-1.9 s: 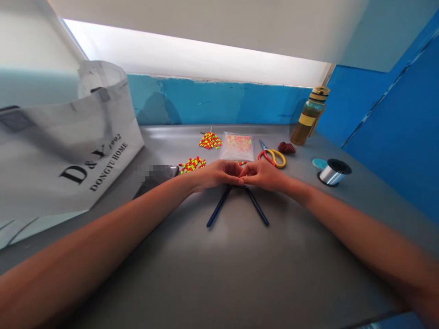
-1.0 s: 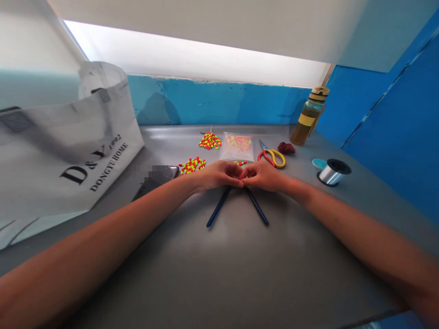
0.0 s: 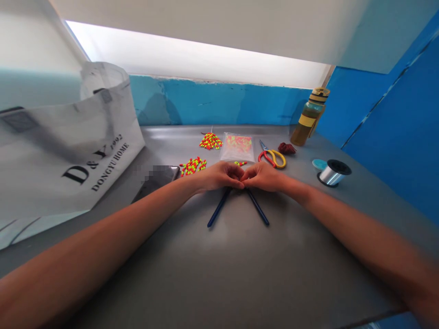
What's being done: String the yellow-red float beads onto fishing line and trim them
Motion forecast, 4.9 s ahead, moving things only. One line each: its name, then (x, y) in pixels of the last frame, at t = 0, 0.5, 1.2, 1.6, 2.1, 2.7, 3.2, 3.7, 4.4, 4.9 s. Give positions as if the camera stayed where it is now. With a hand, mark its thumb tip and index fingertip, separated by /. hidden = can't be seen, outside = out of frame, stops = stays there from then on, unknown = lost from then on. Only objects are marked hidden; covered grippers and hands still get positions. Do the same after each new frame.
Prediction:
blue-handled pliers: (238, 195) (238, 195) (238, 195) (238, 195) (238, 193) (232, 182) (257, 159) (253, 162) (251, 164) (249, 164)
left hand: (246, 188)/(245, 185) (245, 180)/(247, 177) (239, 159)/(232, 155) (239, 162)/(234, 159) (241, 164)/(235, 161) (241, 166)/(237, 164) (242, 167)/(237, 166) (241, 166)/(239, 164) stops
right hand: (239, 186)/(241, 189) (241, 179)/(240, 180) (242, 178)/(240, 184) (253, 189)/(258, 195) (250, 202)/(259, 204) (250, 180)/(254, 178) (262, 163)/(272, 168) (261, 166)/(268, 173) (254, 170)/(259, 171) (248, 166)/(259, 177)

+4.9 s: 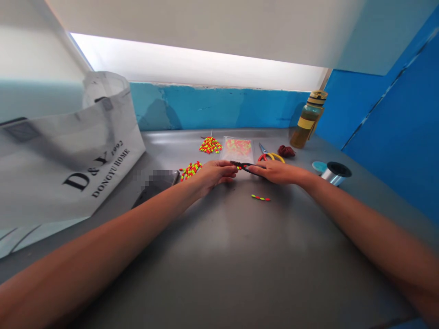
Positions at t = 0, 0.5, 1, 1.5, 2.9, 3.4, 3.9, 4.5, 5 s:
yellow-red beads strung on fishing line: (261, 198) (260, 197) (258, 196) (257, 196) (258, 196) (253, 190) (257, 193) stops
left hand: (238, 170)/(237, 168) (239, 171)/(237, 169) (238, 167)/(237, 166) (237, 162)/(236, 166) (237, 167)/(236, 168) (243, 171)/(242, 171) (242, 176)/(242, 173) (246, 179)/(240, 175) (246, 180)/(244, 174)
right hand: (248, 170)/(259, 180) (248, 170)/(253, 179) (244, 169)/(250, 178) (244, 165)/(252, 177) (244, 164)/(253, 177) (248, 159)/(254, 172) stops

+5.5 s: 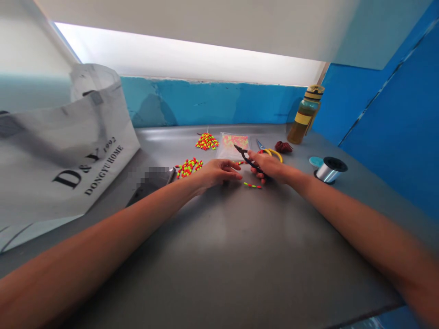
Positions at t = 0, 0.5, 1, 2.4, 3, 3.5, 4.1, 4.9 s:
left hand: (244, 178)/(242, 172) (245, 178)/(242, 173) (246, 180)/(242, 174) (227, 170)/(234, 163) (230, 173)/(233, 167) (232, 174)/(234, 178) (235, 161)/(233, 160) (227, 156)/(227, 155)
right hand: (248, 152)/(250, 165) (249, 151)/(249, 164) (249, 151)/(250, 164) (248, 151)/(249, 164) (248, 151)/(249, 164) (248, 151)/(249, 164) (247, 151)/(249, 165) (244, 166)/(243, 174)

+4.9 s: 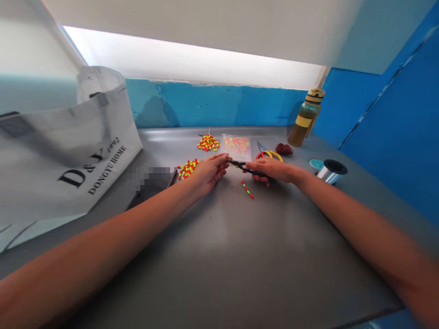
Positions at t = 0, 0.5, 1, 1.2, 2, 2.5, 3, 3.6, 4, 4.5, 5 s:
blue-handled pliers: (249, 170) (249, 169) (250, 169) (249, 169) (249, 170) (248, 169) (248, 169) (248, 169) (247, 169) (245, 167) (251, 179)
right hand: (244, 167)/(244, 175) (243, 167)/(244, 175) (243, 168)/(244, 175) (242, 168)/(245, 175) (242, 168)/(244, 175) (242, 167)/(244, 175) (242, 168)/(244, 175) (242, 169)/(243, 175) (241, 168)/(245, 177) (241, 168)/(250, 178) (246, 181)/(255, 182)

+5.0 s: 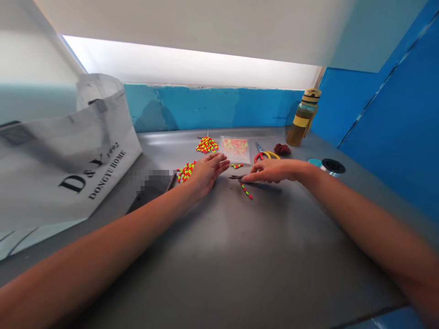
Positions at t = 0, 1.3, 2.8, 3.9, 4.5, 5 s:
blue-handled pliers: (248, 180) (234, 193) stops
yellow-red beads strung on fishing line: (246, 191) (255, 197) (270, 185) hidden hidden hidden
left hand: (224, 157)/(223, 157) (229, 156)/(228, 158) (239, 168)/(239, 164) (247, 178)/(244, 169) (245, 179)/(243, 173) (245, 182)/(247, 178)
right hand: (245, 183)/(254, 183) (235, 175)/(230, 171) (244, 157)/(240, 171) (249, 172)/(244, 169) (240, 178)/(240, 178) (241, 178)/(240, 180)

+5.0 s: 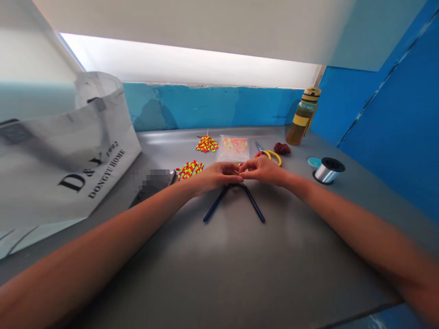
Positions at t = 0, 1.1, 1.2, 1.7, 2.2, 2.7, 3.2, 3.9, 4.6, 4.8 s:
blue-handled pliers: (235, 191) (235, 191) (235, 191) (235, 191) (235, 191) (235, 191) (235, 191) (224, 188) (248, 167) (247, 168)
yellow-red beads strung on fishing line: hidden hidden hidden hidden hidden (264, 189) (255, 195) stops
left hand: (244, 181)/(247, 177) (244, 184)/(243, 179) (243, 185)/(243, 179) (243, 186)/(242, 182) (239, 165)/(238, 162) (234, 161)/(228, 157) (235, 164)/(229, 161) (235, 164)/(231, 162) (238, 166)/(234, 164) (238, 166)/(234, 164)
right hand: (240, 176)/(240, 178) (241, 181)/(240, 183) (240, 181)/(240, 184) (239, 184)/(239, 186) (240, 165)/(237, 164) (238, 177)/(243, 185) (243, 185)/(256, 191) (241, 184)/(243, 188) (242, 169)/(255, 179) (243, 170)/(247, 178)

